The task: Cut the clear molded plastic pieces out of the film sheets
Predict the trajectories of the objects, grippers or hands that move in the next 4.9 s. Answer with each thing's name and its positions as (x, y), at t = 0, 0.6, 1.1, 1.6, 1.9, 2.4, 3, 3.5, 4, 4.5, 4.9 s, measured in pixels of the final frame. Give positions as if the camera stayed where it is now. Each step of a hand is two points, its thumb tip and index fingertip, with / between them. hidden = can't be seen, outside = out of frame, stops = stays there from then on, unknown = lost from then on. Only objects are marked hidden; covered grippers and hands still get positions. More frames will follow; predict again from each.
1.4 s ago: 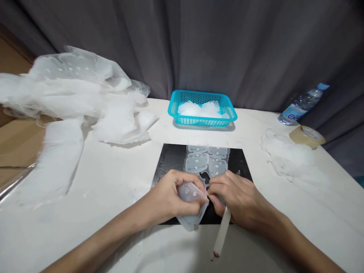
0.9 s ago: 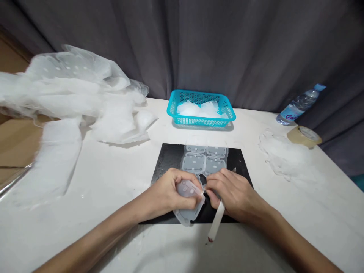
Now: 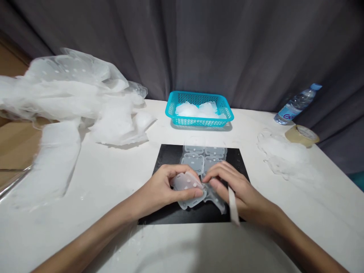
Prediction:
white-handled craft knife: (232, 199) (244, 183) (236, 184) (241, 183) (241, 183) (243, 187) (241, 202) (231, 189) (254, 188) (234, 200) (226, 206)
left hand: (204, 193)/(198, 189) (199, 193)/(195, 189) (200, 199)/(196, 196) (201, 197)/(194, 191) (201, 197)/(194, 191) (201, 197)/(194, 189) (203, 194)/(195, 188) (200, 187)/(192, 183) (199, 189)/(191, 183) (198, 193)/(191, 185) (199, 196)/(192, 188)
right hand: (211, 183)/(205, 187) (210, 186)/(215, 186) (206, 187)/(212, 191) (207, 188)/(215, 191) (208, 187)/(217, 192) (208, 187)/(216, 191) (205, 188)/(211, 196) (203, 178)/(208, 185) (232, 159)/(214, 177) (203, 188)/(198, 188) (203, 192)/(203, 196)

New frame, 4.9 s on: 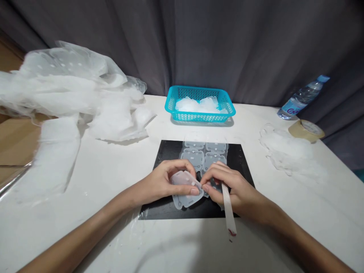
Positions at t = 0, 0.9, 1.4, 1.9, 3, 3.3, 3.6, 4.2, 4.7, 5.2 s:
white-handled craft knife: (227, 202) (216, 209) (229, 196) (241, 220) (318, 136) (319, 137) (253, 168) (228, 212) (243, 215) (227, 189)
clear molded film sheet: (204, 167) (204, 167) (204, 167) (204, 167) (204, 167) (204, 167) (204, 167) (201, 173) (200, 173) (199, 183)
clear molded plastic piece: (216, 146) (216, 146) (216, 146) (216, 146) (216, 146) (216, 146) (216, 146) (216, 146) (216, 146) (210, 154)
clear molded plastic piece: (194, 144) (194, 144) (194, 144) (194, 144) (194, 144) (194, 144) (194, 144) (194, 144) (194, 144) (184, 155)
clear molded plastic piece: (214, 160) (214, 160) (214, 160) (214, 160) (214, 160) (214, 160) (214, 160) (214, 160) (214, 160) (215, 179)
left hand: (199, 192)/(192, 184) (200, 190)/(196, 195) (199, 188)/(201, 189) (201, 194)/(201, 192) (201, 192)/(192, 188) (199, 203)/(191, 191) (200, 212)/(184, 203) (207, 182)/(192, 216) (202, 208)/(192, 196) (205, 218)/(193, 223)
right hand: (203, 187)/(203, 192) (204, 185)/(202, 192) (209, 178)/(208, 183) (214, 189)/(209, 190) (305, 132)/(305, 142) (314, 132)/(309, 143) (248, 150)/(242, 157) (215, 200)/(220, 198) (233, 226)/(235, 216) (218, 185)/(226, 180)

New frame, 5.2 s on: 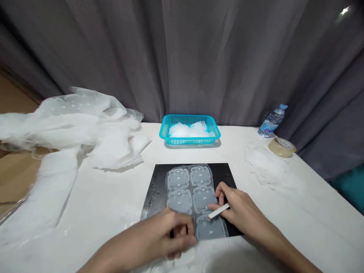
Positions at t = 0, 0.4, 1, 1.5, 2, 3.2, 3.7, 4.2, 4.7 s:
white-handled craft knife: (221, 210) (222, 220) (227, 180) (228, 184) (227, 188) (245, 134) (242, 154) (253, 161) (241, 200)
clear molded plastic piece: (201, 177) (203, 177) (202, 176) (202, 176) (202, 176) (220, 139) (212, 164) (206, 173) (202, 175)
left hand: (199, 239)/(188, 248) (183, 190)/(187, 174) (205, 195)/(201, 172) (202, 188)/(202, 171) (202, 187)/(202, 170) (203, 190)/(196, 161) (204, 170)/(204, 154) (210, 174)/(208, 172) (206, 178)/(203, 175)
right hand: (212, 207)/(219, 201) (224, 220)/(219, 216) (208, 185)/(210, 185) (209, 188)/(209, 189) (210, 188)/(210, 192) (230, 133)/(226, 137) (224, 157)/(215, 160) (239, 148)/(224, 160) (216, 178)/(218, 184)

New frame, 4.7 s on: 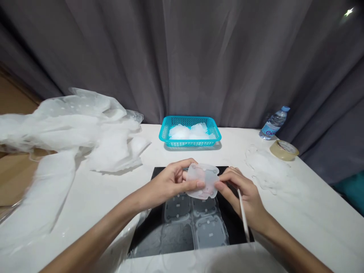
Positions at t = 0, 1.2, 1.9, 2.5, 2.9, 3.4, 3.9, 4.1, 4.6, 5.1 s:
white-handled craft knife: (242, 209) (221, 205) (202, 151) (203, 177) (202, 191) (199, 196) (204, 211) (205, 215) (250, 140) (218, 165)
clear molded film sheet: (192, 209) (192, 209) (192, 209) (192, 209) (192, 209) (192, 209) (192, 209) (192, 209) (187, 210) (180, 213)
clear molded plastic piece: (202, 180) (198, 181) (190, 133) hidden hidden hidden hidden hidden hidden hidden
clear molded plastic piece: (176, 183) (176, 183) (176, 183) (176, 183) (176, 183) (176, 183) (176, 183) (175, 185) (216, 135) (182, 195)
left hand: (207, 184)/(203, 181) (192, 181)/(194, 185) (170, 184)/(172, 183) (173, 199)/(176, 179) (176, 197)/(178, 178) (177, 196)/(178, 176) (177, 196)/(178, 168) (178, 197)/(174, 164) (176, 197)/(172, 165) (181, 186)/(189, 178)
right hand: (216, 184)/(218, 190) (212, 180)/(209, 182) (197, 134)/(196, 137) (187, 171)/(184, 182) (181, 196)/(182, 197) (181, 199)/(181, 201) (184, 197)/(178, 195) (181, 202)/(175, 196) (228, 129)/(226, 133) (194, 172)/(188, 181)

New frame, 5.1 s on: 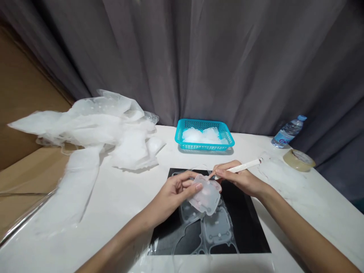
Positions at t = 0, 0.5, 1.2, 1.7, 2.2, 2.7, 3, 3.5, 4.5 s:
white-handled craft knife: (239, 168) (251, 178) (254, 207) (249, 205) (241, 207) (241, 213) (248, 208) (242, 214) (243, 144)
clear molded plastic piece: (205, 195) (201, 184) (199, 189) (199, 190) (200, 190) (199, 190) (202, 191) (198, 195) (215, 131)
left hand: (203, 186)/(208, 179) (197, 179)/(191, 178) (202, 193)/(200, 194) (201, 193)/(198, 193) (196, 191)/(201, 194) (194, 191)/(198, 193) (194, 192)/(199, 195) (194, 193)/(210, 188) (208, 212)/(207, 187)
right hand: (216, 174)/(208, 182) (218, 177)/(217, 186) (214, 189)/(208, 187) (212, 189)/(207, 189) (213, 189)/(209, 191) (212, 190)/(209, 191) (216, 187)/(210, 189) (210, 192)/(207, 194) (226, 135)/(225, 143)

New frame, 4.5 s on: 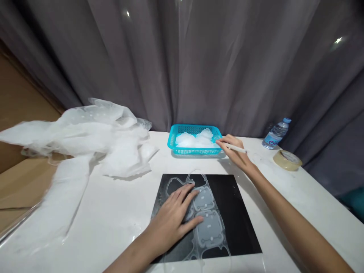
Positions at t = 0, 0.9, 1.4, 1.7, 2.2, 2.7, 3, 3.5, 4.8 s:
white-handled craft knife: (233, 147) (231, 215) (233, 212) (232, 217) (235, 232) (241, 210) (268, 155) (246, 192) (254, 235)
clear molded plastic piece: (204, 199) (204, 199) (204, 199) (204, 199) (206, 198) (204, 192) (238, 144) (215, 213) (209, 204)
left hand: (201, 217)/(200, 191) (205, 225)/(205, 189) (207, 218)/(204, 189) (207, 219)/(203, 188) (208, 218)/(203, 185) (207, 220)/(197, 178) (206, 219)/(199, 181) (209, 203)/(211, 196) (203, 213)/(210, 207)
right hand: (217, 140)/(217, 146) (210, 217)/(211, 218) (211, 215)/(212, 215) (212, 215)/(212, 217) (212, 216)/(212, 221) (220, 180)/(217, 181) (250, 139)/(248, 147) (223, 196)/(223, 213) (221, 210)/(214, 203)

